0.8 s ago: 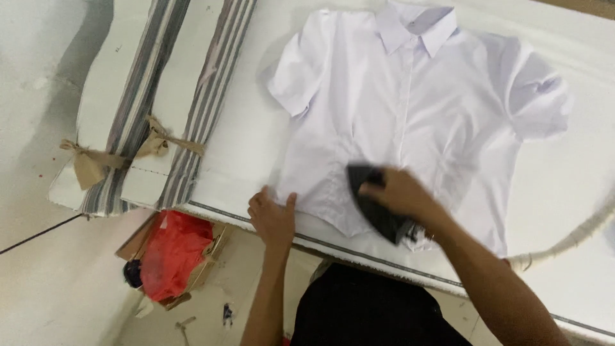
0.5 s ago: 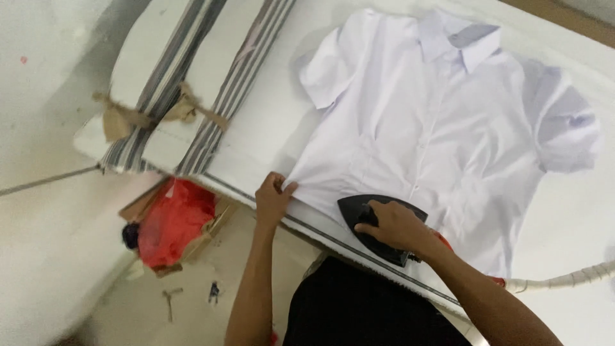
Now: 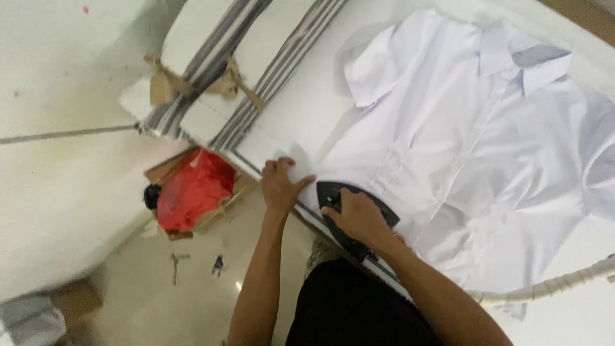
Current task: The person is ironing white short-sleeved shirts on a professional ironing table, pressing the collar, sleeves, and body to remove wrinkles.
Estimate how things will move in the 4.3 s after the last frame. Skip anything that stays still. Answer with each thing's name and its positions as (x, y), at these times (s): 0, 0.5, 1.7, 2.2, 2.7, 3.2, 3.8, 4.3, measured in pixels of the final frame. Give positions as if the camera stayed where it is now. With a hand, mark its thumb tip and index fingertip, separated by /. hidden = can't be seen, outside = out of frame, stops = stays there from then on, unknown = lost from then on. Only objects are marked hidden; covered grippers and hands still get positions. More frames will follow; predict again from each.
black steam iron: (354, 218) (334, 190) (348, 163) (386, 166) (378, 190) (391, 176) (384, 229) (440, 261)
white short-sleeved shirt: (476, 159) (461, 151) (458, 143) (457, 159) stops
left hand: (314, 176)/(290, 164) (379, 102)/(368, 96) (382, 71)/(373, 40) (420, 127)/(436, 117) (424, 136)/(443, 112) (427, 137)/(444, 112) (427, 147)/(446, 117) (464, 170)/(474, 146)
right hand: (324, 207)/(342, 198) (310, 197)/(326, 195) (336, 157)/(351, 168) (390, 145)/(395, 168) (373, 172)/(382, 193) (389, 153)/(397, 170) (372, 210)/(383, 225) (412, 230)/(423, 234)

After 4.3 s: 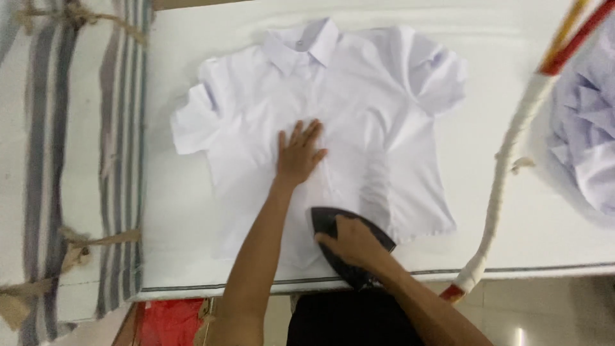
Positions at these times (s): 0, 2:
black steam iron: (349, 245) (516, 168)
white short-sleeved shirt: (319, 144) (314, 269)
left hand: (326, 151)/(320, 127) (206, 318)/(199, 313)
right hand: (320, 233)/(336, 224) (424, 256)/(430, 264)

